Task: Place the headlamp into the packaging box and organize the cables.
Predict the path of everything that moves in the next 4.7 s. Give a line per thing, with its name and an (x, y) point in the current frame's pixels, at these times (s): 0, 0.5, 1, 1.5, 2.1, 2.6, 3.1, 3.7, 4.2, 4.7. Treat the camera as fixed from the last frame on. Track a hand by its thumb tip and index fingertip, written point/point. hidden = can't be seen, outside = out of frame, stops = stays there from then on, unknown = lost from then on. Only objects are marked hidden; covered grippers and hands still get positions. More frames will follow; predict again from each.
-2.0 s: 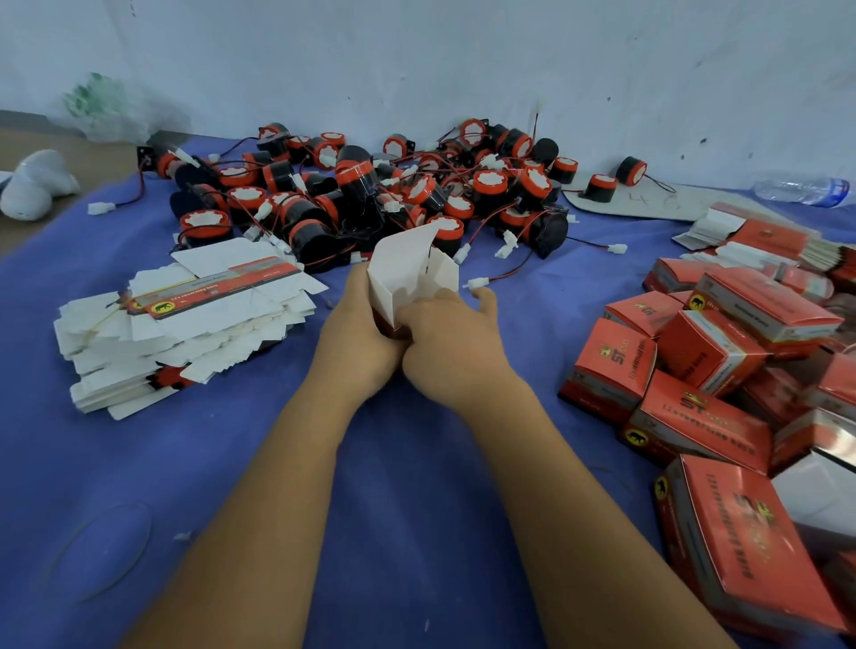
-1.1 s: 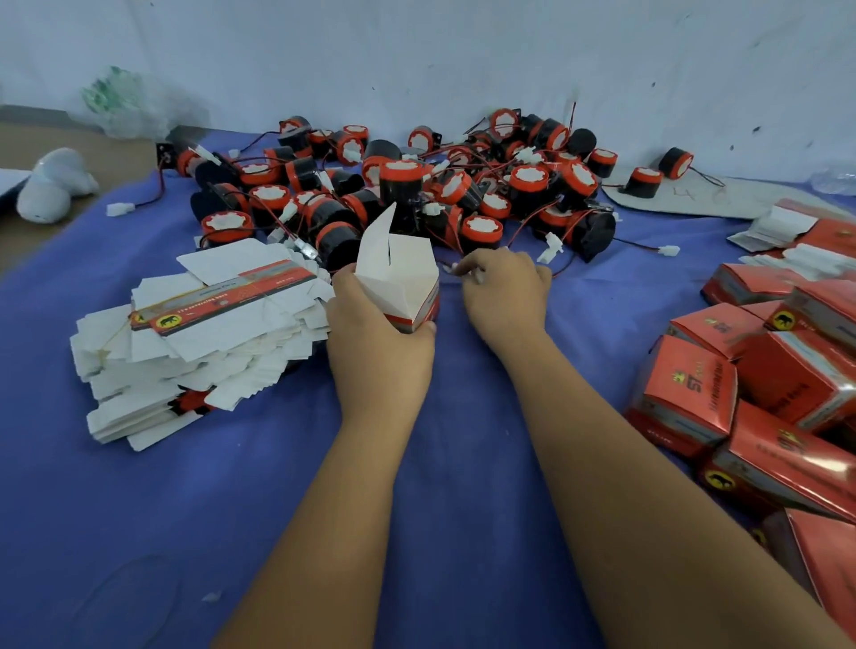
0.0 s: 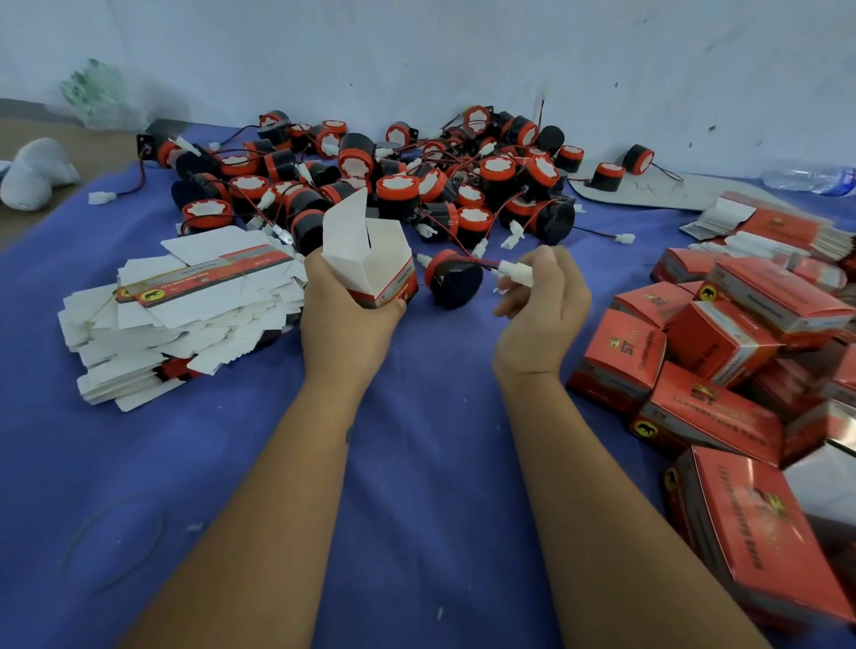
red cardboard packaging box: (370, 260) (381, 265) (378, 265) (414, 282) (410, 272) (411, 277) (414, 280) (424, 296) (424, 313) (414, 298)
red and black headlamp with cable: (453, 278) (441, 287) (461, 273) (452, 215) (406, 273) (402, 277) (402, 286) (407, 305) (417, 317) (404, 307)
left hand: (405, 287)/(340, 250) (408, 302)/(353, 256) (411, 295)/(348, 255) (423, 323)/(389, 260) (427, 325)/(400, 267) (397, 333)/(404, 268) (400, 337)/(406, 270) (417, 342)/(406, 274) (422, 357)/(424, 270) (415, 339)/(411, 280)
right hand: (538, 251)/(512, 281) (527, 275)/(501, 245) (476, 305)/(465, 264) (505, 244)/(490, 237) (450, 282)/(449, 283) (396, 300)/(422, 235) (395, 307)/(406, 260) (496, 263)/(488, 249) (475, 225)/(466, 212) (430, 288)/(425, 285)

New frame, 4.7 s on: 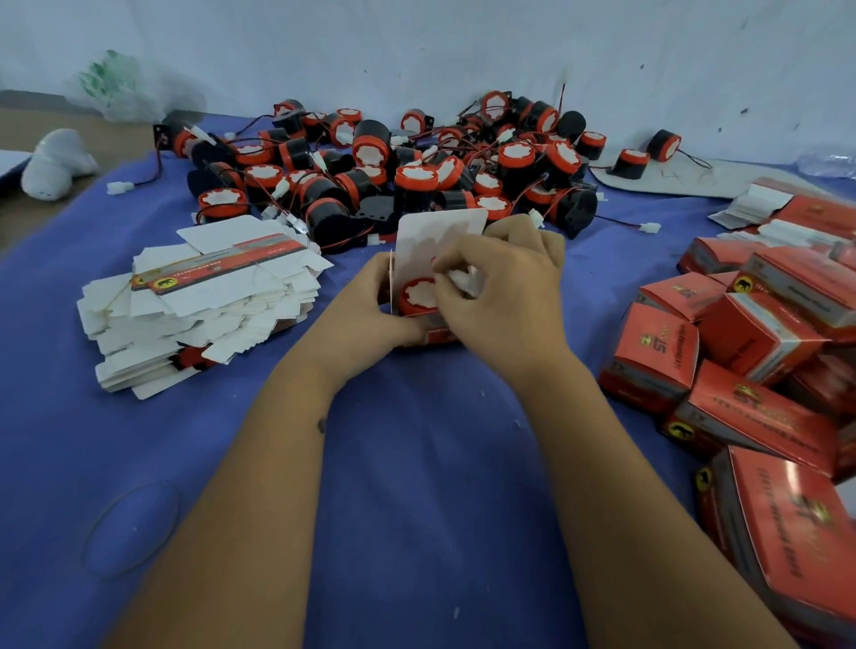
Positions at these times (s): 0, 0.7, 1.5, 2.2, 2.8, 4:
left hand: (431, 330)/(427, 269) (438, 282)/(429, 269) (423, 277)/(411, 241) (422, 276)/(424, 251) (413, 280)/(418, 235) (417, 279)/(427, 253)
right hand: (447, 277)/(442, 274) (468, 245)/(468, 232) (458, 287)/(452, 287) (501, 250)/(482, 233) (450, 279)/(490, 232) (454, 279)/(449, 261)

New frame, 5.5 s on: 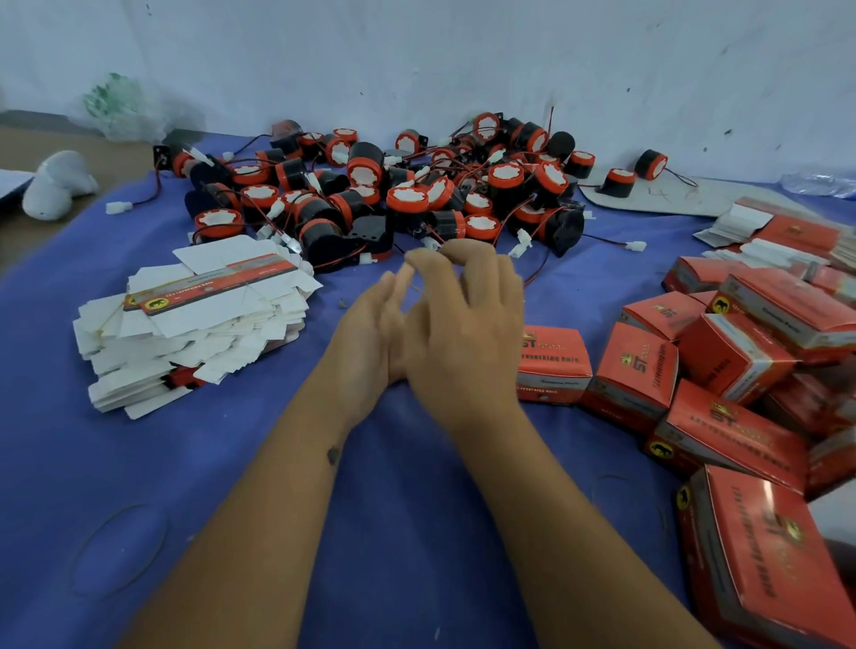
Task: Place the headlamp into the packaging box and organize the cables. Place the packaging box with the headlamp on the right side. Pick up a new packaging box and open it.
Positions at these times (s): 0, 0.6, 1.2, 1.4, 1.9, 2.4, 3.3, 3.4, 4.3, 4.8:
red cardboard packaging box: (221, 284) (227, 285) (276, 309) (305, 314) (382, 245) (368, 265) (406, 293) (407, 300) (433, 308) (418, 303)
left hand: (400, 280)/(427, 274) (311, 304)/(296, 273) (367, 272)/(362, 281) (417, 276)/(417, 285) (350, 236)/(304, 154) (356, 219)/(317, 220) (349, 229)/(418, 240) (352, 232)/(417, 251) (420, 274)/(439, 242) (389, 280)/(396, 234)
right hand: (439, 284)/(419, 258) (481, 301)/(501, 268) (392, 327)/(380, 271) (435, 295)/(421, 290) (439, 294)/(440, 322) (442, 291)/(439, 289) (440, 273)/(444, 270) (441, 266)/(470, 224) (474, 267)/(455, 258) (451, 273)/(427, 242)

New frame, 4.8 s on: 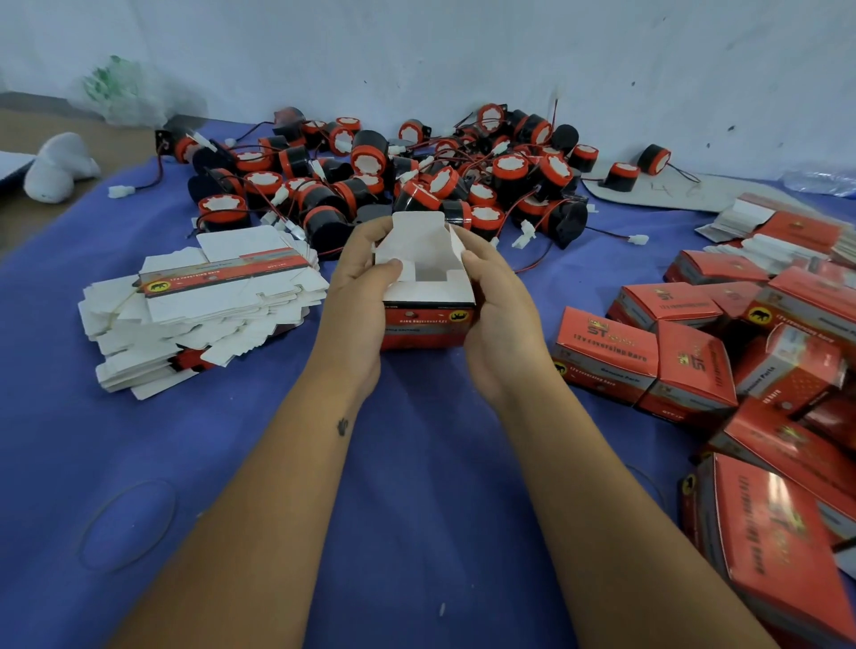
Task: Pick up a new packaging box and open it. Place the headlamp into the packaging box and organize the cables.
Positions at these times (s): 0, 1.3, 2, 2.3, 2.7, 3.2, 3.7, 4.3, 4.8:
red cardboard packaging box: (425, 288) (432, 255) (341, 234) (332, 227) (335, 220) (344, 228) (383, 254) (410, 269) (433, 296)
red and black headlamp with cable: (416, 201) hidden (417, 259) (412, 258) (404, 260) (452, 227) (385, 269) (396, 291) (413, 302)
left hand: (395, 266)/(403, 220) (429, 270)/(406, 239) (375, 260)/(320, 255) (369, 252)/(314, 250) (370, 249)/(317, 247) (375, 258)/(319, 248) (390, 299)/(370, 264) (400, 322)/(384, 266) (433, 346)/(411, 276)
right hand: (457, 261)/(434, 229) (473, 290)/(466, 269) (464, 276)/(482, 305) (499, 310)/(505, 260) (394, 284)/(412, 227) (431, 244)/(476, 203) (401, 302)/(398, 228) (402, 294)/(398, 288) (495, 251)/(483, 241)

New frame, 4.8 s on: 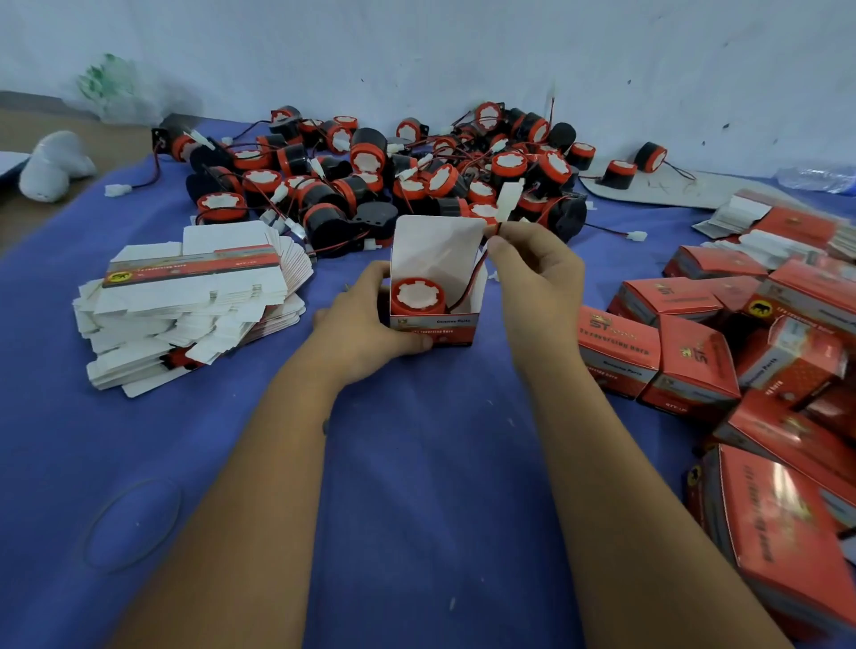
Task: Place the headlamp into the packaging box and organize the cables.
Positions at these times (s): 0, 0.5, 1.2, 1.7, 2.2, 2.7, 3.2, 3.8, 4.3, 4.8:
red cardboard packaging box: (436, 292) (429, 288) (429, 286) (432, 290) (427, 290) (430, 314) (428, 313) (432, 309) (432, 305) (426, 300)
left hand: (437, 341)/(414, 273) (432, 280)/(417, 266) (431, 284)/(420, 261) (377, 244)/(419, 247) (413, 274)/(407, 233) (399, 292)/(411, 284) (407, 302)/(408, 290) (416, 290)/(421, 265) (415, 307)/(417, 274) (411, 307)/(421, 278)
right hand: (498, 246)/(486, 236) (449, 241)/(432, 253) (451, 260)/(445, 233) (458, 270)/(448, 281) (450, 283)/(437, 242) (480, 308)/(443, 273) (440, 317)/(432, 280) (444, 290)/(446, 268) (447, 311)/(450, 288) (446, 307)/(450, 308)

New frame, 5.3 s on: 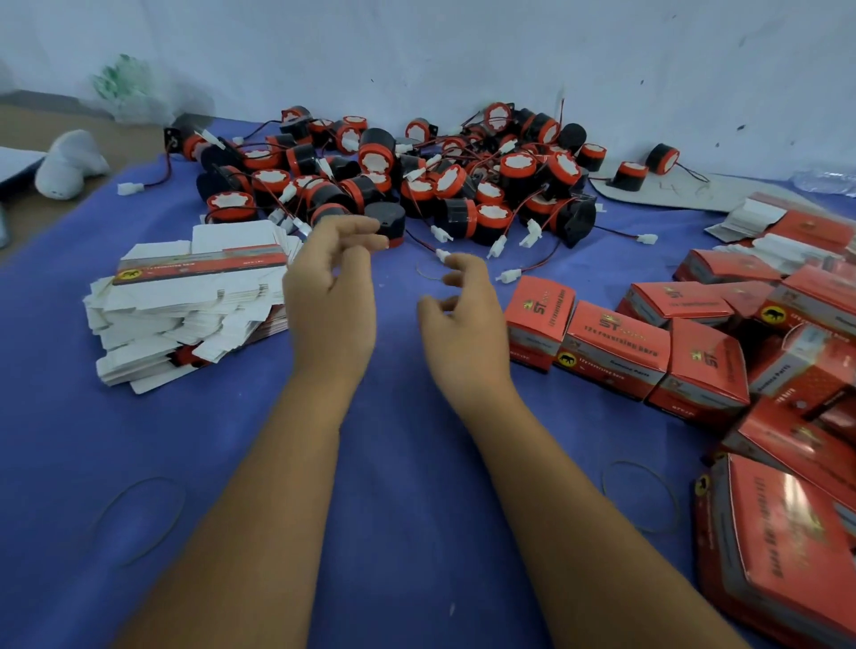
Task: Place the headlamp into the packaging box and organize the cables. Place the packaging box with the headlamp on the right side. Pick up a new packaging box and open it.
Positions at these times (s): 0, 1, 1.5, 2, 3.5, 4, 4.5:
red cardboard packaging box: (201, 266) (273, 290) (332, 297) (456, 188) (443, 248) (435, 283) (453, 281)
left hand: (352, 248)/(379, 222) (377, 274)/(377, 287) (458, 272)/(461, 238) (414, 294)/(419, 267) (461, 272)/(430, 184) (408, 225)/(413, 212) (413, 228)/(430, 193)
right hand: (427, 292)/(442, 252) (408, 308)/(383, 266) (437, 310)/(416, 311) (531, 261)/(522, 257) (490, 244)/(478, 221) (466, 255)/(456, 236) (475, 277)/(468, 232)

